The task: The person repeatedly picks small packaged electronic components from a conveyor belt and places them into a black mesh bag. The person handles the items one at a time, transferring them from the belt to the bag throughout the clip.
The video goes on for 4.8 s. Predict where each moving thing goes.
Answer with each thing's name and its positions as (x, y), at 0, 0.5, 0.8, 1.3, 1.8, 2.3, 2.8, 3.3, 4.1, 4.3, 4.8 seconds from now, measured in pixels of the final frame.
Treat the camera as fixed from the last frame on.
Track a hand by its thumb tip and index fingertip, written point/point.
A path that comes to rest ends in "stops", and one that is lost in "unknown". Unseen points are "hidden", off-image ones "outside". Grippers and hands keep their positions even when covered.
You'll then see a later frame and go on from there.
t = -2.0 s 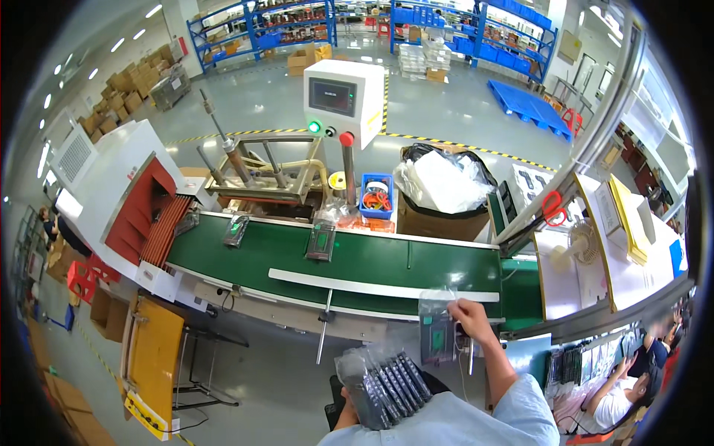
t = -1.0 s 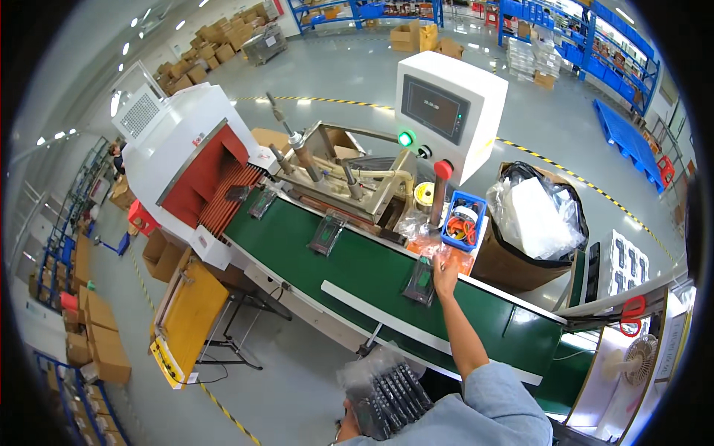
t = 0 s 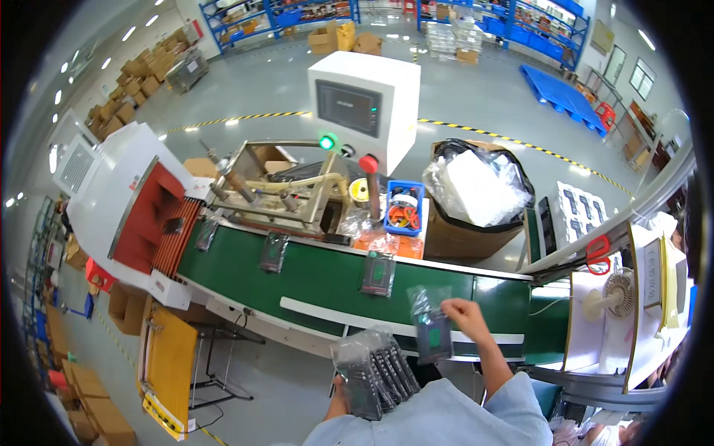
stack of bagged black packages: (376, 377) (377, 378) (377, 378) (372, 383) (385, 381) (395, 379) (369, 368) (373, 357) (360, 366) (356, 367) (347, 356)
bagged black package with green label: (433, 332) (488, 290) (471, 287) (280, 254) stops
bagged black package with green label: hidden hidden hidden (352, 399) (356, 391) (360, 382) (498, 291) (490, 288) (395, 281) stops
right hand: (447, 308)/(444, 309) (497, 270)/(496, 272) (481, 268)/(483, 270) (374, 375)/(382, 372) (370, 333)/(368, 332) (396, 346)/(394, 345) (508, 269)/(507, 272) (497, 270)/(502, 271) (371, 311)/(372, 311) (361, 312)/(368, 312) (374, 341)/(374, 338)

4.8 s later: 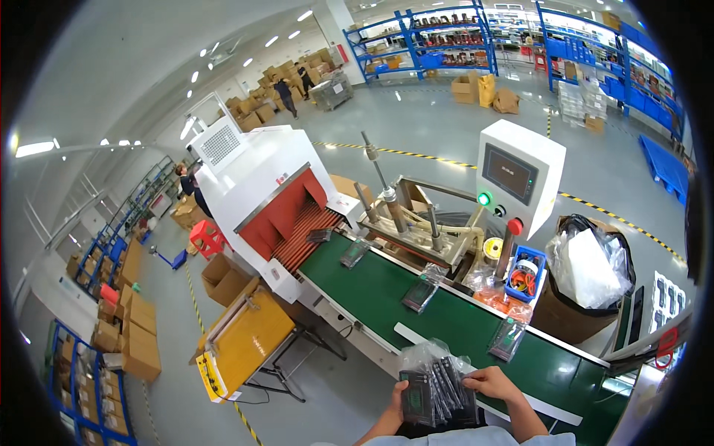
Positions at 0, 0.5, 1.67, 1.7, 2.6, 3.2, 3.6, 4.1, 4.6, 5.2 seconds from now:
stack of bagged black packages: (436, 389) (447, 375) (468, 399) (469, 400) (466, 385) (462, 386) (454, 391) (466, 405) (433, 411) (433, 421)
bagged black package with green label: hidden (479, 403) (484, 328) stops
bagged black package with green label: hidden hidden hidden hidden (501, 402) (572, 373) (561, 366) (567, 366) stops
left hand: (404, 383)/(425, 381) (420, 363)/(441, 357) (444, 389)/(461, 384) (445, 390)/(461, 385) (442, 372)/(460, 368) (436, 369)/(462, 363) (428, 376)/(452, 372) (448, 387)/(463, 388) unknown
right hand: (466, 383)/(466, 381) (505, 382)/(506, 386) (511, 375)/(506, 374) (507, 376)/(504, 375) (514, 385)/(513, 384) (591, 357)/(589, 361) (579, 349)/(580, 352) (496, 384)/(494, 379) (469, 373)/(467, 375) (463, 412)/(460, 411)

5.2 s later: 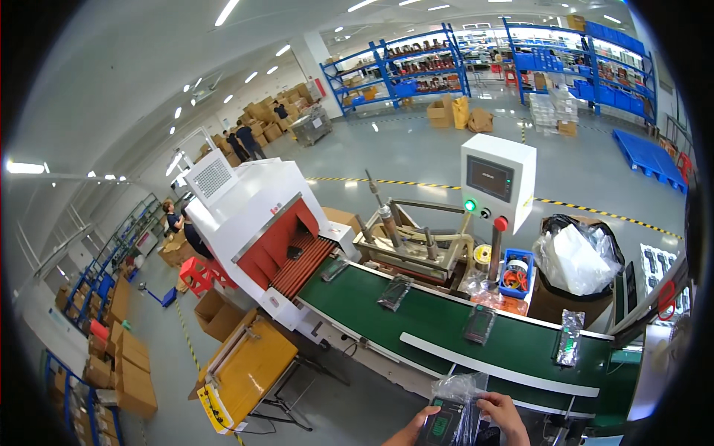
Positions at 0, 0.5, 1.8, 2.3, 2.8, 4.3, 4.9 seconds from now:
stack of bagged black packages: (452, 417) (489, 408) (484, 396) (464, 404) (448, 410) (478, 384) (474, 393)
bagged black package with green label: (568, 345) (568, 345) (568, 345) (568, 345) (487, 324) (436, 281) (436, 281)
bagged black package with green label: hidden hidden (561, 355) (472, 328) stops
bagged black package with green label: hidden hidden hidden hidden hidden (588, 365) (562, 356)
right hand: (480, 403)/(476, 404) (517, 393)/(514, 394) (578, 334)/(577, 340) (532, 332)/(534, 331) (488, 326)/(491, 327) (606, 336)/(604, 339) (580, 331)/(583, 331)

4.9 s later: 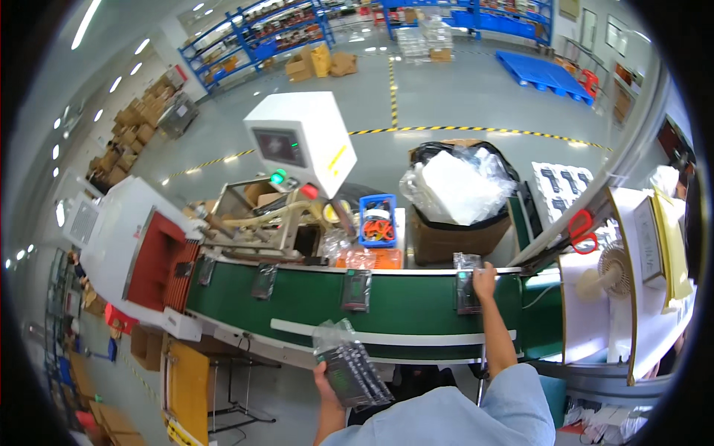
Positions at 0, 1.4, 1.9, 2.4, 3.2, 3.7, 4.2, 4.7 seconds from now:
stack of bagged black packages: (353, 370) (330, 369) (336, 371) (335, 372) (340, 377) (356, 376) (364, 370) (372, 367)
bagged black package with green label: (469, 289) (362, 291) stops
bagged black package with green label: hidden (400, 369) (512, 289) (482, 286) (467, 284) (357, 291) stops
left hand: (319, 361)/(345, 350) (305, 360)/(329, 341) (304, 358)/(332, 344) (307, 361)/(330, 350) (316, 367)/(334, 360) (341, 369)/(359, 361) (348, 362)/(365, 349) (355, 357)/(370, 345)
right hand: (475, 267)/(480, 266) (408, 347)/(411, 350) (526, 263)/(524, 267) (492, 264)/(492, 268) (459, 271)/(465, 271) (367, 335)/(370, 340) (379, 352)/(376, 352) (391, 348)/(391, 349)

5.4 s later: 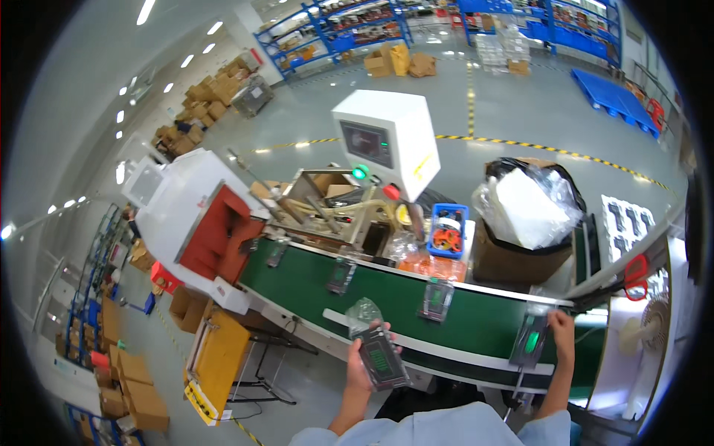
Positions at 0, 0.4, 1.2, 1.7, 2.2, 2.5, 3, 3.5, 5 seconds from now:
bagged black package with green label: (530, 338) (535, 315) (500, 337) stops
bagged black package with green label: (382, 357) (382, 370) (416, 374) (427, 379) (423, 375) (428, 375) (523, 327) (515, 313) (417, 299)
left hand: (356, 341)/(376, 326) (365, 352)/(387, 342) (409, 372)/(418, 367) (417, 386)/(426, 377) (412, 374)/(425, 367) (419, 370)/(433, 364) (425, 364)/(436, 357) (416, 366)/(424, 365) outside
right hand: (547, 315)/(546, 326) (546, 296)/(546, 302) (446, 355)/(443, 355) (434, 361)/(429, 348) (444, 362)/(442, 354) (447, 372)/(445, 368) (543, 315)/(540, 316) (531, 294)/(530, 297) outside

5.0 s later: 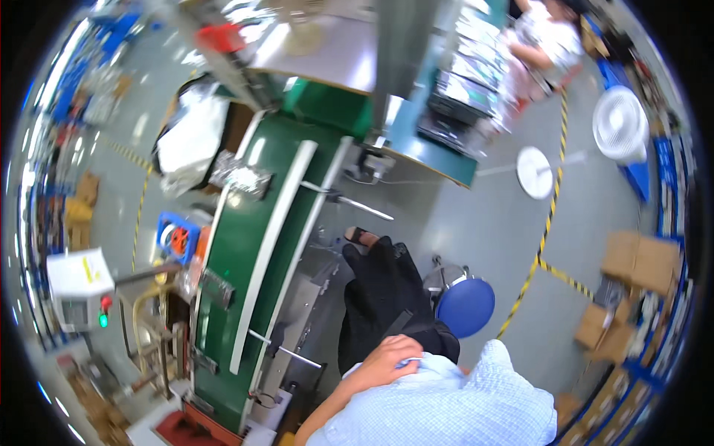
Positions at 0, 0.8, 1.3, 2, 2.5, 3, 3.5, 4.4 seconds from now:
small stack of bagged black packages: (450, 132) (450, 132) (450, 132) (450, 132) (450, 132) (436, 142) (448, 157) (412, 225)
left hand: (416, 367)/(420, 357) (400, 381)/(397, 377) (422, 368)/(440, 357) (450, 367)/(451, 362) (446, 275)/(444, 256) (415, 136)/(399, 130) (437, 158)/(429, 158) (432, 249)/(413, 234)
right hand: (453, 346)/(446, 354) (443, 351)/(430, 361) (449, 349)/(443, 353) (444, 347)/(436, 348) (478, 250)/(477, 250) (447, 149)/(448, 154) (459, 165)/(457, 172) (421, 225)/(394, 208)

